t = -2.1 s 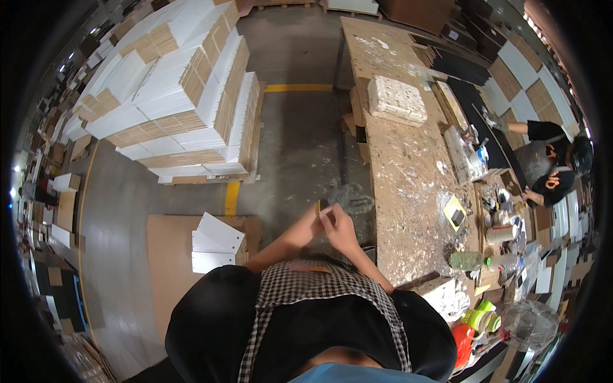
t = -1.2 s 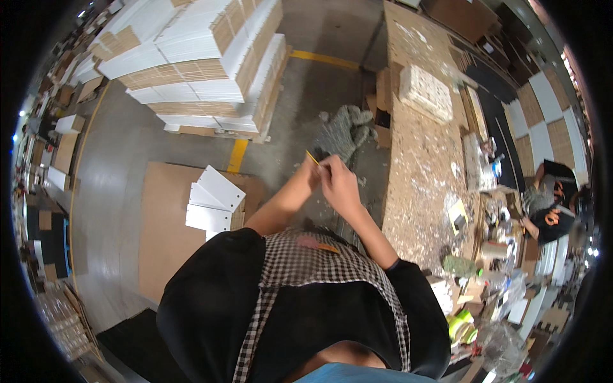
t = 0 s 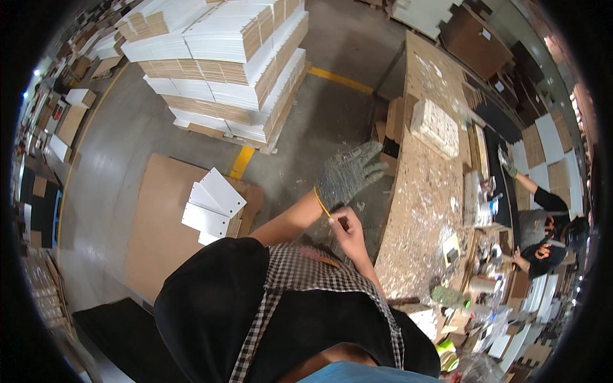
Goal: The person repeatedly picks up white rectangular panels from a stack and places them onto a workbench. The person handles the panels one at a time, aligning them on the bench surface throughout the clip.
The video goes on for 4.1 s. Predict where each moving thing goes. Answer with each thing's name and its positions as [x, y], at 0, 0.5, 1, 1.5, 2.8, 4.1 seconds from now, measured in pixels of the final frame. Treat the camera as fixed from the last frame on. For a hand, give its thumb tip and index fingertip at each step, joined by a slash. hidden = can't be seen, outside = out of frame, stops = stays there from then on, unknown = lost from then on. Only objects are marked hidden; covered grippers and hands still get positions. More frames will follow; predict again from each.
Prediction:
left hand: [344, 148]/[367, 142] [342, 155]/[382, 165] [287, 146]/[320, 144] [236, 84]/[254, 74] [153, 46]/[150, 40] [146, 42]/[150, 42]
right hand: [334, 217]/[334, 216] [329, 217]/[319, 222] [305, 200]/[299, 206] [245, 144]/[243, 147] [178, 35]/[180, 30] [175, 33]/[183, 25]

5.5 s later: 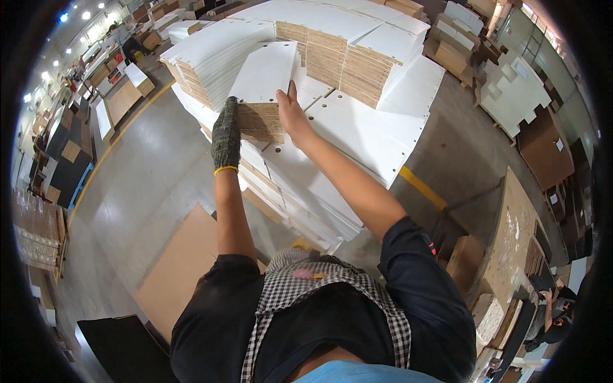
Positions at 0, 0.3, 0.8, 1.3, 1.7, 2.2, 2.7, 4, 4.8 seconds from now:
bundle of white panels: [265, 84] [266, 88] [274, 99] [290, 115] [338, 125] [362, 132] [345, 128] [347, 131] [442, 311]
thin bundle of white panels: [261, 134] [274, 132] [268, 131] [256, 129] stops
left hand: [230, 109]/[231, 100] [237, 135]/[240, 114] [271, 138]/[263, 122] [259, 140]/[271, 138] [356, 188]/[341, 165] [371, 169]/[387, 167] [329, 184]/[352, 174] [294, 100]/[311, 75] [434, 282]/[444, 262]
right hand: [276, 91]/[290, 83] [290, 98]/[296, 88] [291, 102]/[292, 102] [320, 115]/[313, 118] [377, 128]/[376, 113] [391, 134]/[390, 110] [380, 168]/[376, 125] [365, 176]/[421, 159] [449, 336]/[453, 320]

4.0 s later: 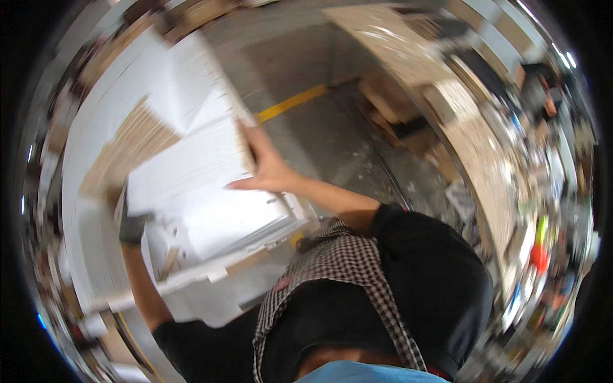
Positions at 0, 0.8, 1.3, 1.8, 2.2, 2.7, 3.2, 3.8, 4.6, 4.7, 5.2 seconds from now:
bundle of white panels: [190, 177] [418, 153] [473, 135] [459, 141] [457, 142] [459, 141] [465, 141] [466, 122] [459, 114] stops
stained white foam block: [450, 102] [450, 102] [450, 102] [450, 102] [449, 103] [438, 93] [436, 85] stops
left hand: [149, 211]/[132, 183] [379, 154]/[365, 132] [457, 150]/[439, 121] [448, 160]/[434, 130] [448, 160]/[434, 130] [449, 159]/[435, 129] [453, 162]/[441, 138] [462, 141]/[442, 121] [454, 133]/[433, 119] [444, 136]/[426, 117] [387, 194]/[371, 194]
right hand: [231, 189]/[242, 118] [447, 153]/[433, 140] [487, 145]/[479, 130] [474, 118]/[466, 102] [457, 124]/[450, 99] [447, 112]/[439, 87] [495, 114]/[484, 111] [484, 113]/[469, 114] [478, 103]/[465, 105] [485, 105]/[476, 105] [458, 109]/[456, 122]

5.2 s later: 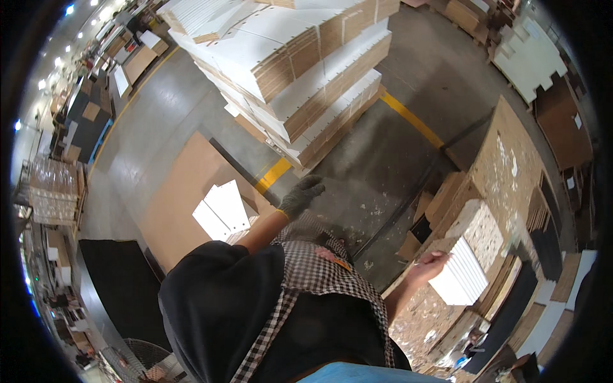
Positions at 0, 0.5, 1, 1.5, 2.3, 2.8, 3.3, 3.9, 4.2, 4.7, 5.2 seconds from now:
thin bundle of white panels: [222, 21] [222, 21] [222, 22] [214, 25] [217, 21] [314, 86] [415, 319] [442, 295] [451, 292] [451, 292] [444, 298]
left hand: [322, 191]/[320, 179] [193, 51]/[194, 55] [204, 39]/[205, 42] [195, 38]/[201, 40] [198, 26]/[201, 25] [246, 89]/[258, 79] [350, 209]/[374, 197] [339, 228]/[355, 227] [331, 220]/[342, 224] [325, 217]/[340, 208] [327, 224]/[343, 222]
right hand: [453, 257]/[436, 259] [298, 123]/[292, 136] [219, 40]/[232, 29] [204, 51]/[225, 33] [235, 52]/[239, 49] [326, 82]/[334, 75] [408, 311]/[421, 302] [444, 291]/[451, 277] [423, 261]/[447, 281] [424, 261]/[445, 274] [418, 276]/[436, 289]

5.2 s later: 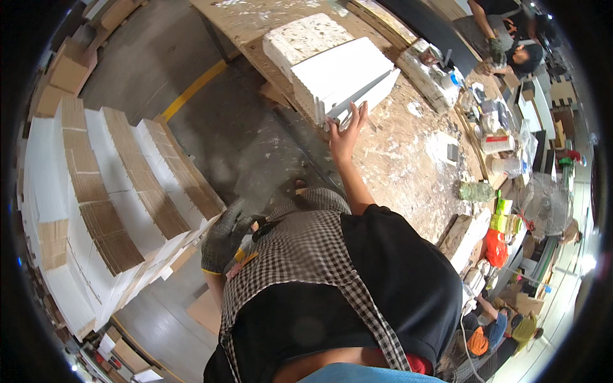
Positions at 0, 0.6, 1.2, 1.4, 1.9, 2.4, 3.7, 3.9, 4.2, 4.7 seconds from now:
bundle of white panels: [43, 208] [43, 208] [43, 208] [43, 208] [41, 205] [41, 202] [183, 186] [254, 156] [365, 163] [370, 127]
left hand: [246, 226]/[245, 209] [248, 223]/[236, 201] [160, 262]/[153, 244] [151, 288]/[145, 277] [156, 301]/[152, 294] [133, 283]/[127, 275] [177, 196]/[189, 181] [247, 189]/[248, 173] [351, 194]/[355, 176] [372, 177]/[372, 164]
right hand: [332, 120]/[351, 102] [330, 101]/[342, 93] [119, 169]/[111, 141] [78, 213]/[62, 195] [56, 210]/[50, 180] [36, 191]/[49, 181] [218, 226]/[222, 161] [297, 203]/[296, 144] [391, 179]/[381, 131] [395, 124]/[368, 97]

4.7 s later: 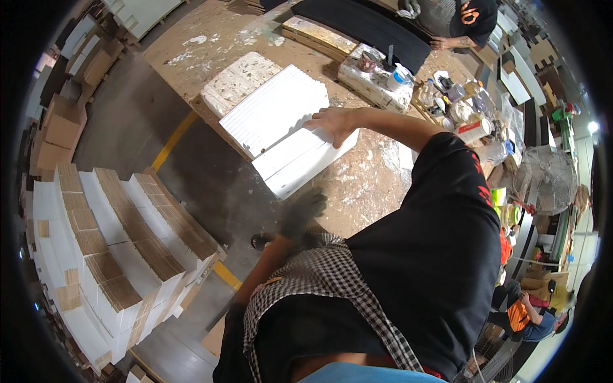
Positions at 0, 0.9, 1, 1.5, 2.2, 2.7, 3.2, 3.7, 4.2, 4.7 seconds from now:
bundle of white panels: [305, 158] [305, 145] [305, 143] [311, 145] [275, 159] [275, 159] hidden hidden hidden hidden
bundle of white panels: [67, 263] [67, 263] [67, 263] [67, 263] [67, 263] [67, 263] [64, 266] [64, 256] [67, 251] [73, 266]
left hand: [320, 206]/[321, 192] [296, 175]/[281, 177] [298, 173]/[285, 175] [284, 155]/[268, 150] [218, 266]/[212, 258] [160, 282]/[153, 271] [153, 312]/[148, 308] [139, 321]/[138, 317] [126, 321]/[123, 313] [140, 319]/[136, 308]
right hand: [337, 146]/[303, 125] [339, 91]/[331, 101] [340, 91]/[334, 100] [336, 79]/[331, 89] [318, 142]/[277, 140] [126, 278]/[106, 265] [77, 270]/[63, 268] [73, 261]/[63, 251] [65, 249]/[70, 235] [71, 265]/[68, 252]

